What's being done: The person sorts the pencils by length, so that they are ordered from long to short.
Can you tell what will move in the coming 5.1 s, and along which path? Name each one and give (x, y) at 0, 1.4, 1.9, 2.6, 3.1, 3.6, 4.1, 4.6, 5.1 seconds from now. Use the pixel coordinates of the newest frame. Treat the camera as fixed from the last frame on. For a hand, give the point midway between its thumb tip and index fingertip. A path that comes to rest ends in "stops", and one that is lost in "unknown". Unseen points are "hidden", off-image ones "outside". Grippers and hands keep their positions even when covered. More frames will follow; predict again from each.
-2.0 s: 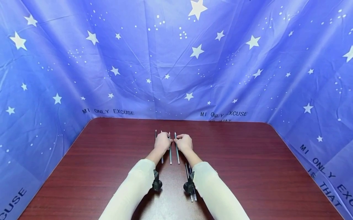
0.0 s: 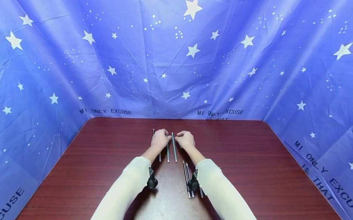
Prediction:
left hand: (171, 136) (178, 150) (182, 160) (188, 171) stops
right hand: (178, 137) (189, 147) (191, 159) (190, 169) stops

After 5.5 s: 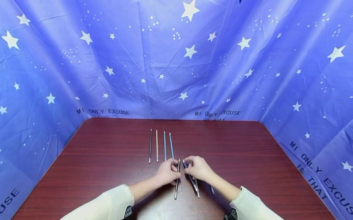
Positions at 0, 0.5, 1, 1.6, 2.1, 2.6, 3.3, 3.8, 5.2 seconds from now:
black pencil: (178, 178) (177, 172) (178, 169) (178, 168) (178, 167) (176, 158) (177, 146) stops
dark navy pencil: (190, 175) (189, 170) (189, 168) (188, 167) (189, 167) (191, 165) (191, 164) (192, 163) (194, 162)
left hand: (182, 171) (179, 163) (179, 162) (179, 160) (179, 159) (177, 151) (178, 139) (179, 139) (182, 141)
right hand: (187, 167) (187, 161) (188, 160) (187, 159) (188, 159) (190, 157) (190, 156) (191, 156) (194, 155)

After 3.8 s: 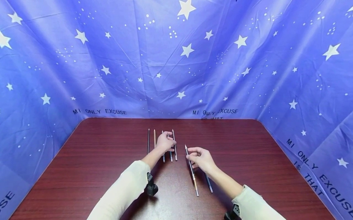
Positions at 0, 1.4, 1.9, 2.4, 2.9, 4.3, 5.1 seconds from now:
dark navy pencil: (190, 162) (192, 161) (192, 160) (192, 155) (191, 152) (186, 148) (184, 148)
right hand: (189, 155) (192, 154) (192, 152) (192, 147) (192, 145) (187, 142) (185, 141)

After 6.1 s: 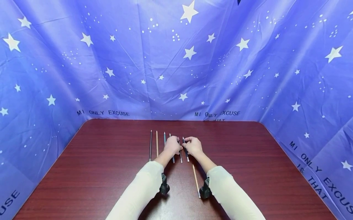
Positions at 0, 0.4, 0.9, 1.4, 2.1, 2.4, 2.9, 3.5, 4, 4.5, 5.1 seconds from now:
left hand: (183, 144) (183, 144) (183, 144) (183, 144) (183, 144) (183, 144) (183, 143) (184, 143) (186, 152) (190, 168) (196, 174)
right hand: (186, 143) (186, 143) (186, 143) (186, 143) (186, 143) (186, 143) (189, 141) (195, 143) (202, 150) (207, 164) (208, 171)

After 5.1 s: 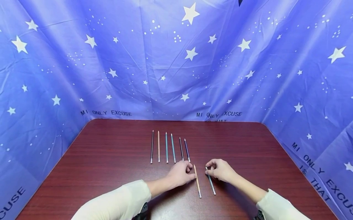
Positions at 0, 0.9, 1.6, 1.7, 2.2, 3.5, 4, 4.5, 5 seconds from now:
tan wooden pencil: (197, 181) (197, 181) (191, 179) (191, 179) (190, 176) (189, 168) (189, 166) (190, 160) (192, 151)
teal pencil: (211, 180) (212, 180) (214, 179) (214, 178) (211, 174) (202, 167) (201, 164) (204, 161) (206, 159)
left hand: (197, 174) (199, 174) (197, 173) (197, 173) (195, 169) (191, 160) (191, 158) (191, 152) (194, 144)
right hand: (209, 171) (209, 172) (210, 173) (211, 172) (209, 169) (201, 159) (202, 156) (204, 153) (206, 151)

